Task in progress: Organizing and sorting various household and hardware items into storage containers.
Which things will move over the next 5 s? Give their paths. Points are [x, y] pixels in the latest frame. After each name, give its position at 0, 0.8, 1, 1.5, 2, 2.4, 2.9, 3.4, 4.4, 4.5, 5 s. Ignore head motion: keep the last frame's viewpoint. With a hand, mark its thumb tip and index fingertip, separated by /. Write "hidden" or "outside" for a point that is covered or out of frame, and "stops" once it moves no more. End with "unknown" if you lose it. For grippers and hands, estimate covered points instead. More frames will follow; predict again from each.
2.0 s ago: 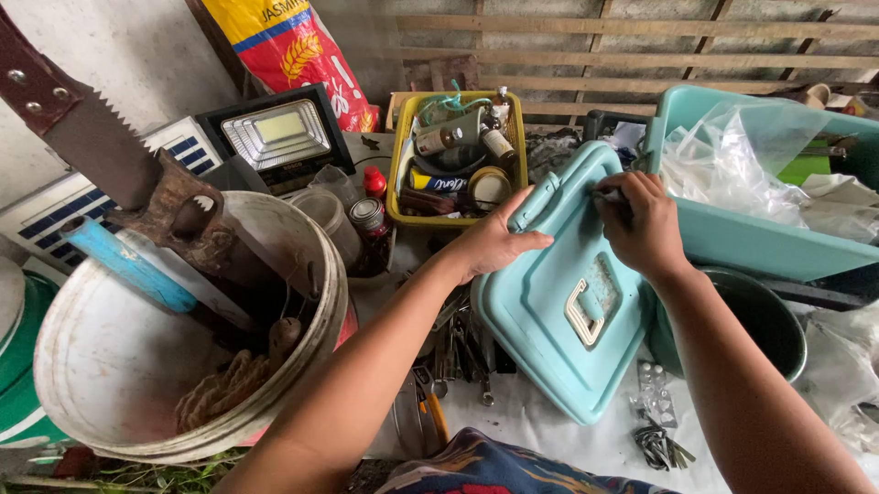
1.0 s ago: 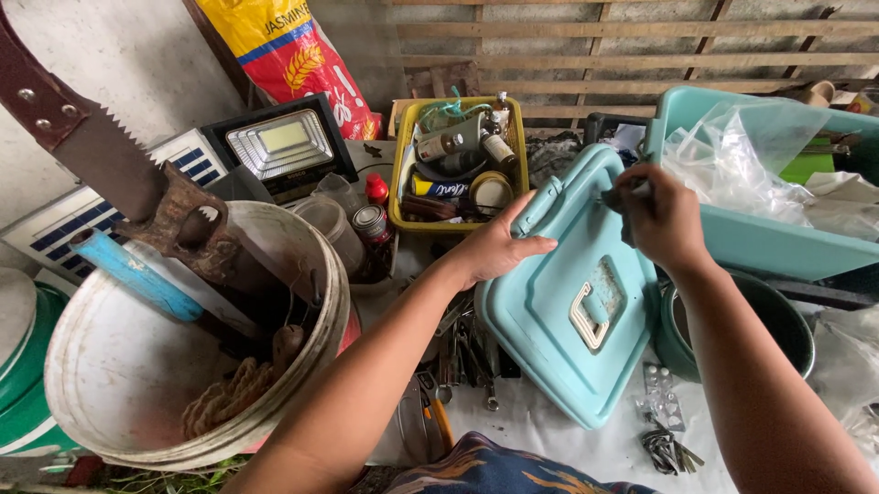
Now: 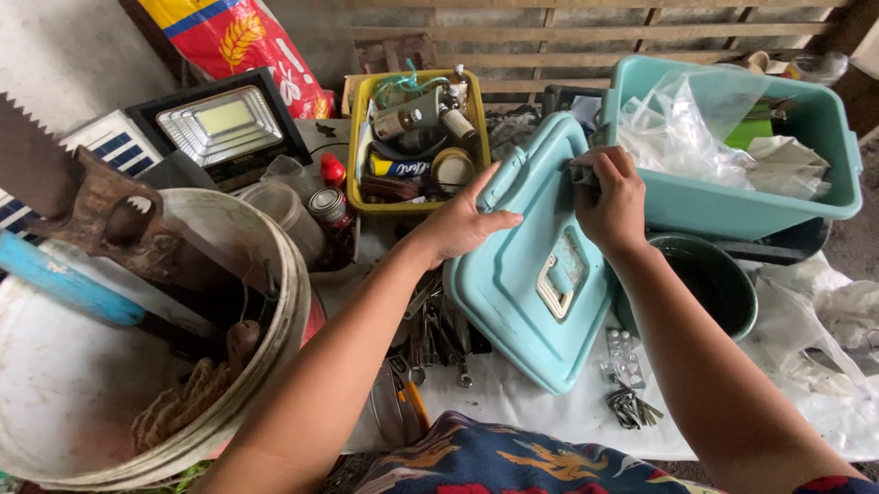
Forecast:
teal plastic lid with white handle: [538, 258] [542, 256] [539, 249] [538, 251] [532, 252] [507, 239] [479, 196] [503, 219] [503, 228] stops
small dark wet rag: [584, 174] [588, 178] [590, 174] [501, 264] [519, 221] [554, 252] [650, 294] [660, 294] [665, 283] [669, 277] [674, 279]
left hand: [521, 219]/[513, 159] [521, 220]/[516, 162] [522, 219]/[514, 157] [490, 165]/[502, 157] [495, 173]/[504, 158] [459, 175]/[465, 166] [387, 175]/[389, 173] [408, 200]/[411, 192] [428, 209]/[420, 206] [431, 210]/[423, 210] [447, 227]/[438, 216]
right hand: [586, 185]/[578, 164] [597, 189]/[583, 170] [599, 187]/[586, 167] [502, 269]/[499, 251] [520, 218]/[515, 200] [559, 247]/[556, 228] [635, 297]/[644, 290] [658, 273]/[648, 264] [679, 251]/[672, 272] [660, 250]/[667, 257] [688, 241]/[685, 262]

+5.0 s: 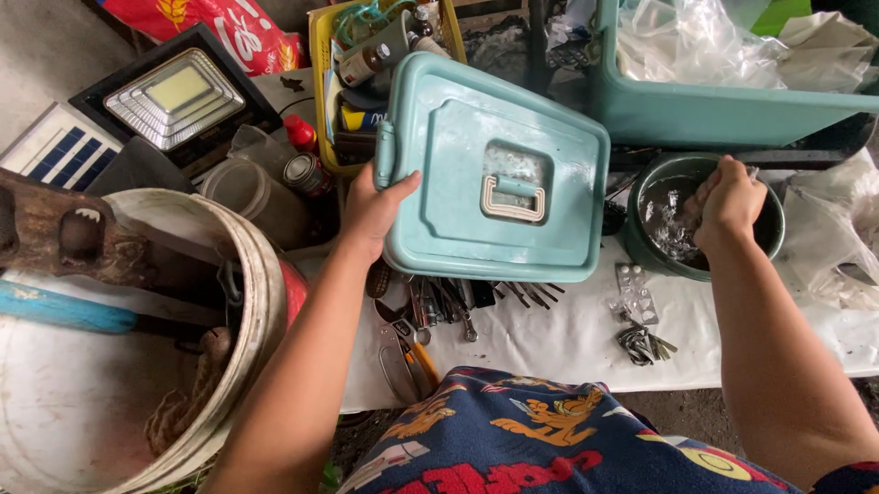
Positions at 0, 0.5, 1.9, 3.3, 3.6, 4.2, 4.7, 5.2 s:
teal plastic lid with white handle: [494, 170] [513, 175] [527, 150] [517, 172] [517, 173] [518, 224] [507, 225] [503, 222]
small dark wet rag: [700, 203] [583, 173] [536, 146] [566, 184] [553, 214] [692, 212] [674, 236] [697, 230]
left hand: [418, 175]/[409, 159] [440, 182]/[404, 136] [455, 164]/[425, 87] [443, 169]/[415, 91] [440, 172]/[412, 95] [434, 214]/[408, 154] [516, 264]/[528, 244] [511, 250]/[518, 240]
right hand: [723, 154]/[717, 182] [578, 179]/[589, 168] [530, 149]/[539, 132] [571, 215]/[558, 183] [556, 232]/[560, 196] [678, 206]/[703, 204] [659, 209]/[647, 231] [724, 201]/[689, 203]

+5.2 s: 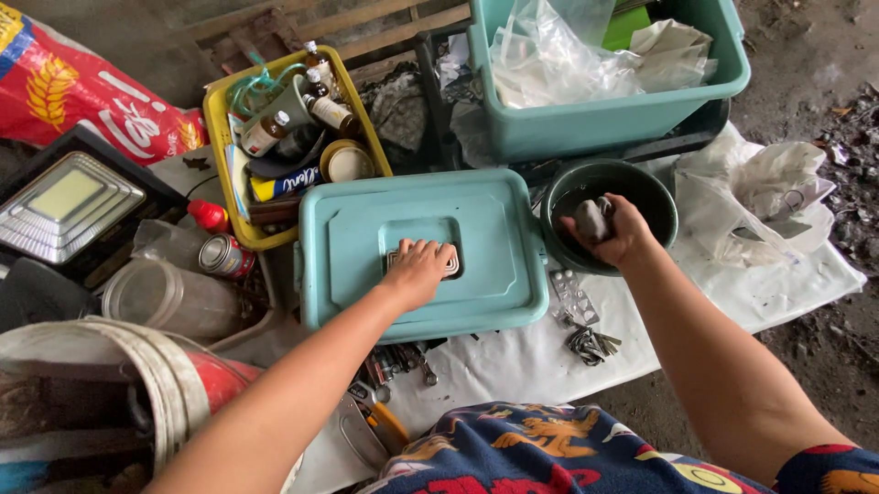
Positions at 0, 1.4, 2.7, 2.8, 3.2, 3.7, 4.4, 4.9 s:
teal plastic lid with white handle: [422, 255] [422, 255] [422, 255] [422, 255] [395, 257] [391, 282] [409, 293] [417, 248]
small dark wet rag: [593, 220] [604, 212] [670, 184] [675, 180] [668, 183] [665, 222] [676, 210] [699, 215]
dark green water bowl: [608, 215] [603, 205] [674, 204] stops
left hand: [439, 272]/[443, 261] [565, 218]/[543, 209] [493, 207]/[496, 187] [458, 237]/[452, 208] [414, 270]/[416, 244] [411, 278]/[407, 250] [386, 249]/[379, 252] [426, 229]/[400, 220]
right hand: [607, 191]/[581, 198] [608, 169]/[594, 200] [669, 153]/[656, 165] [675, 147]/[663, 162] [673, 159]/[676, 150] [680, 202]/[666, 187] [690, 166]/[690, 184] [708, 175]/[713, 200]

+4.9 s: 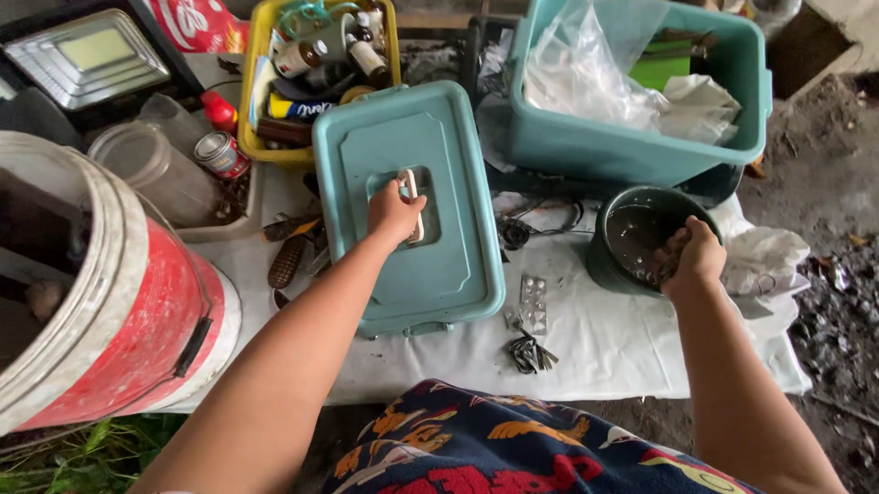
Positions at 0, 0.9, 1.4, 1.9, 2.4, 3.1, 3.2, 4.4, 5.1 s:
teal plastic lid with white handle: [408, 206] [411, 210] [417, 214] [411, 212] [416, 212] [415, 215] [414, 215] [415, 215] [374, 162]
small dark wet rag: [673, 251] [539, 219] [395, 183] [429, 182] [397, 187] [428, 189] [435, 193] [613, 213] [628, 238]
left hand: [423, 198]/[403, 184] [396, 216]/[379, 185] [404, 243]/[382, 187] [398, 244]/[382, 189] [402, 244]/[383, 193] [401, 246]/[385, 194] [402, 247]/[384, 194] [374, 213]/[359, 180] [304, 187]/[302, 192]
right hand: [690, 216]/[688, 239] [535, 204]/[524, 203] [406, 211]/[388, 187] [423, 211]/[417, 193] [414, 203]/[392, 188] [434, 216]/[436, 200] [435, 228]/[439, 212] [611, 187]/[609, 183] [615, 257]/[617, 267]

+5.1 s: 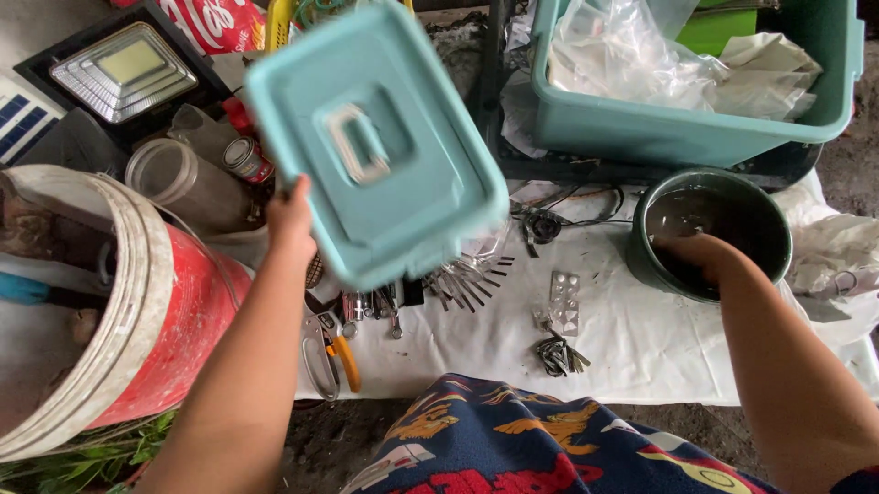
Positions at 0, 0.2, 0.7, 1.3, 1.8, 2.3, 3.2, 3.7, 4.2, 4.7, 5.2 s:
teal plastic lid with white handle: [375, 144] [308, 86] [303, 58] [318, 60] stops
small dark wet rag: [664, 222] [668, 227] [687, 226] [672, 234] [661, 235] [649, 237] [676, 215] [683, 218] [669, 241] [686, 257] [700, 244]
dark green water bowl: [711, 236] [711, 236] [711, 236] [711, 236] [711, 236] [711, 236] [711, 236] [711, 236] [711, 236] [735, 233] [750, 240]
teal plastic storage bin: [694, 77] [694, 77] [694, 77] [694, 77] [694, 77] [694, 77] [694, 77] [694, 77] [694, 77] [694, 77] [674, 34]
silver blister pack: [563, 302] [563, 302] [563, 302] [563, 302] [545, 283] [516, 231] [526, 227] stops
bunch of small metal keys: [559, 355] [559, 355] [559, 355] [559, 355] [547, 324] [587, 327] stops
clear plastic cup with white paper: [478, 247] [478, 247] [478, 247] [478, 247] [478, 247] [451, 221] [452, 160] [444, 147] [447, 134] stops
left hand: [302, 175]/[303, 179] [260, 137]/[269, 140] [287, 102]/[287, 116] [411, 178]/[412, 157] [520, 352]/[531, 330] [499, 272]/[501, 241] [469, 158]/[459, 137] [458, 147]/[434, 101] [642, 215]/[620, 184] [666, 252]/[653, 220] [577, 103]/[596, 82]
right hand: [650, 239]/[653, 249] [654, 209]/[646, 215] [679, 206]/[682, 202] [687, 201]/[675, 212] [660, 207]/[667, 205] [638, 235]/[642, 230] [651, 225]/[668, 198] [662, 229]/[672, 207] [664, 247]/[669, 232] [673, 265]/[676, 261] [693, 256]/[695, 230]

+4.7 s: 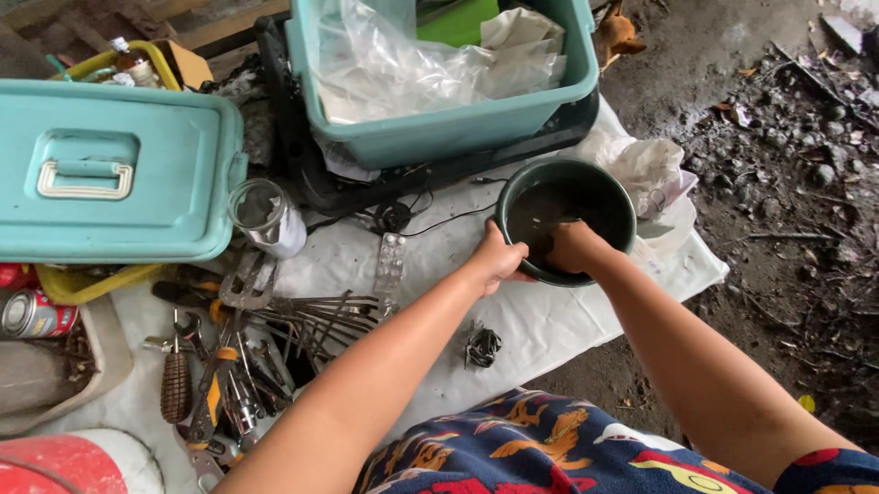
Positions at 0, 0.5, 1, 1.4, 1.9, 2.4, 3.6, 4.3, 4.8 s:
small dark wet rag: [552, 242] [553, 230] [544, 220] [540, 223] [572, 204] hidden hidden hidden hidden
teal plastic storage bin: [442, 74] [446, 58] [444, 65] [451, 69] [450, 78] [450, 78] [467, 69] [432, 82] [432, 82]
clear plastic bag: [387, 63] [387, 63] [387, 63] [387, 63] [407, 100] [397, 90] [240, 67] [144, 178] [184, 142]
left hand: [526, 250]/[508, 222] [386, 145]/[393, 122] [358, 159]/[368, 145] [373, 174]/[370, 149] [377, 154]/[370, 62] [343, 63]/[343, 64] [132, 130]/[122, 118] outside [178, 237]/[134, 169]
right hand: [544, 252]/[546, 247] [552, 243]/[545, 219] [538, 216]/[548, 220] [532, 221]/[539, 214] [578, 224]/[570, 195] [562, 182]/[568, 175] [352, 183]/[358, 185] [310, 91]/[306, 72] [305, 96]/[295, 83]

